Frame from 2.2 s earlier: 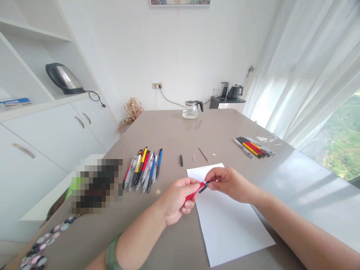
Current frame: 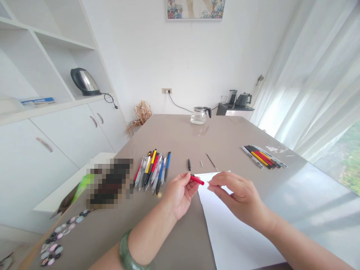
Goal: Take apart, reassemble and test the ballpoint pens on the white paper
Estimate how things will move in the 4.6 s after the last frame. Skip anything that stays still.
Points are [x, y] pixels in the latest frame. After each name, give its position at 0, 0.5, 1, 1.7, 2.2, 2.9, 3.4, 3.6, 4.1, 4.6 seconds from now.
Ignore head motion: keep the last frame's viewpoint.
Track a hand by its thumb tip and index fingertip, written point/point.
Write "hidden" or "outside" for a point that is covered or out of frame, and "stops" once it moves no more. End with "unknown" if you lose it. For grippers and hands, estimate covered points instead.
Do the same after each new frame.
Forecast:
red ballpoint pen barrel: [197, 180] [200, 183] [196, 178] [188, 170] [190, 173] [200, 172] [208, 168] stops
thin ink refill: [211, 160] [211, 160] [211, 160] [208, 153] [231, 183] [221, 164] [230, 152] [229, 152] [223, 154] [223, 156]
small white plastic pen part: [209, 182] [208, 189] hidden hidden hidden hidden hidden hidden hidden hidden
left hand: [192, 175]/[191, 175] [194, 176]/[193, 176] [189, 174]/[187, 173] [180, 169]/[179, 169] [185, 169]/[186, 171] [192, 174]/[193, 175] [199, 177]/[200, 179] [200, 177]/[201, 179] [199, 176]/[200, 180] [198, 175]/[198, 180]
right hand: [216, 188]/[213, 189] [211, 192]/[210, 194] [222, 166]/[223, 176] [214, 159]/[211, 158] [221, 187]/[215, 182] [212, 172]/[206, 168] [228, 155]/[216, 152] [228, 155]/[215, 156] [219, 161]/[208, 163] [221, 160]/[210, 159]

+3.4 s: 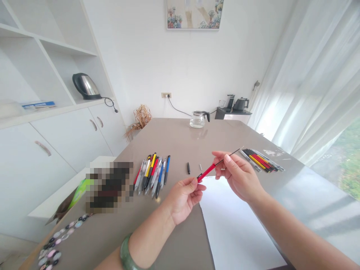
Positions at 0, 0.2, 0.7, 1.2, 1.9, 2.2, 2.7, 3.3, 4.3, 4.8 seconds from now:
red ballpoint pen barrel: [206, 172] [208, 173] [206, 174] [205, 173] [189, 162] [190, 163] [194, 165] [196, 166] [196, 167] [188, 161]
thin ink refill: [228, 156] [226, 156] [221, 158] [221, 160] [199, 145] [202, 147] [206, 150] [208, 152] [206, 155] [197, 144]
small metal pen spring: [200, 167] [200, 167] [200, 167] [200, 167] [204, 161] [205, 158] [230, 131] [223, 138] [211, 150] [201, 138]
left hand: [198, 180]/[199, 182] [199, 181]/[200, 183] [198, 180]/[199, 183] [197, 179]/[197, 183] [184, 172]/[186, 174] [185, 173]/[186, 175] [188, 174]/[189, 178] [191, 174]/[192, 178] [190, 174]/[191, 178] [185, 170]/[187, 173]
right hand: [226, 159]/[214, 156] [226, 158]/[214, 160] [217, 164]/[207, 166] [219, 164]/[208, 163] [203, 170]/[204, 170] [207, 164]/[206, 163] [234, 133]/[234, 127] [230, 136]/[226, 136] [214, 149]/[212, 154] [203, 158]/[203, 158]

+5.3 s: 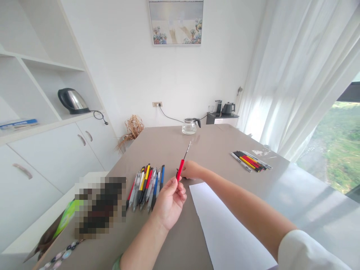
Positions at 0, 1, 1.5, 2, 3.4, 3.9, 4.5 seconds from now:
red ballpoint pen barrel: [180, 169] [198, 180] [199, 180] [200, 181] [201, 182] [207, 186] [209, 191]
black pen grip tip: [195, 171] [230, 159] [232, 159] [233, 158] [226, 165] [223, 172] [221, 172]
thin ink refill: [187, 151] [212, 168] [214, 169] [215, 170] [213, 174] hidden hidden
small metal pen spring: [190, 145] [218, 164] [220, 166] [221, 166] hidden hidden hidden
left hand: [178, 179]/[180, 179] [190, 187]/[192, 191] [191, 188]/[193, 191] [191, 187]/[193, 192] [192, 187]/[193, 193] [198, 193]/[200, 199] [204, 197]/[205, 211]
right hand: [181, 171]/[186, 173] [238, 158]/[235, 161] [236, 160]/[234, 162] [238, 159]/[237, 157] [228, 168]/[227, 167] [223, 175]/[223, 174] [221, 177]/[220, 179]

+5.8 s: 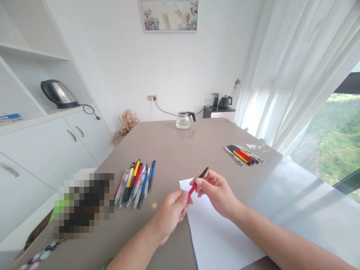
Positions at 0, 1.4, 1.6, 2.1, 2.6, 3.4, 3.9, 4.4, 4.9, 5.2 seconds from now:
red ballpoint pen barrel: [192, 190] [188, 195] [188, 192] [186, 195] [187, 192] [188, 192] [187, 197] [187, 198] [187, 196] [185, 201]
black pen grip tip: [202, 175] [199, 177] [198, 179] [196, 183] [196, 181] [196, 181] [195, 183] stops
left hand: [187, 191]/[190, 204] [186, 190]/[192, 204] [189, 195]/[189, 202] [190, 199]/[187, 202] [187, 193]/[190, 202] stops
right hand: [198, 180]/[199, 184] [197, 184]/[194, 186] [195, 186]/[193, 188] [193, 189]/[193, 194] [193, 187]/[193, 191] [196, 184]/[191, 185] [199, 179]/[194, 184] [200, 178]/[197, 185] [202, 178]/[198, 182] [201, 178]/[195, 179]

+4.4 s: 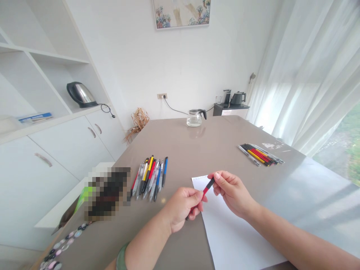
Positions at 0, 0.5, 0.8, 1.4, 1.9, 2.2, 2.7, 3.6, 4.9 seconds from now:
red ballpoint pen barrel: [203, 194] [203, 192] [201, 196] [191, 190] [204, 174] [244, 157] [274, 154] [269, 157] [237, 167]
black pen grip tip: [211, 182] [211, 180] [211, 181] [183, 164] [184, 175] [234, 167] [255, 165] [250, 168] [216, 169]
left hand: [204, 191]/[207, 202] [203, 190]/[206, 201] [204, 191]/[207, 203] [191, 178]/[194, 182] [201, 185]/[207, 184] [222, 224]/[228, 212] unknown
right hand: [217, 175]/[212, 182] [218, 175]/[214, 178] [218, 174]/[211, 176] [212, 182]/[208, 178] [220, 172]/[218, 170] [259, 142]/[254, 148] [292, 146]/[279, 146] [289, 147]/[274, 150] [219, 167]/[217, 170]

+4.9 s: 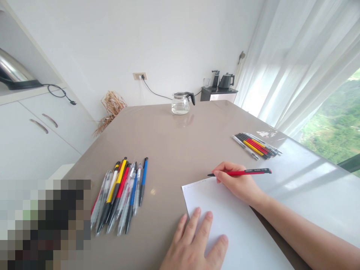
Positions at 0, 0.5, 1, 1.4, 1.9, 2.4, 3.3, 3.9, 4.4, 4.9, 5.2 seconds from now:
red ballpoint pen barrel: [243, 173] [239, 173] [239, 172] [239, 172] [259, 157] [356, 146] [321, 137] [246, 150] [246, 149] [250, 147] [250, 147]
black pen grip tip: [213, 175] [213, 177] [214, 178] [216, 178] [236, 176] [289, 168] [274, 137] [233, 144] [236, 142] [241, 141] [241, 141]
left hand: [211, 260]/[218, 236] [211, 253]/[220, 236] outside/[225, 239] outside/[225, 241] outside/[227, 242] outside/[229, 245] outside/[230, 247] outside/[230, 247] outside/[229, 246] outside/[229, 247] outside/[229, 246]
right hand: [218, 173]/[215, 176] [218, 178]/[215, 181] [218, 179]/[215, 183] [219, 178]/[217, 182] [242, 154]/[237, 153] outside/[353, 163] [315, 131]/[300, 135] [253, 154]/[248, 152] [253, 152]/[253, 157] [257, 151]/[256, 155] [256, 150]/[254, 156]

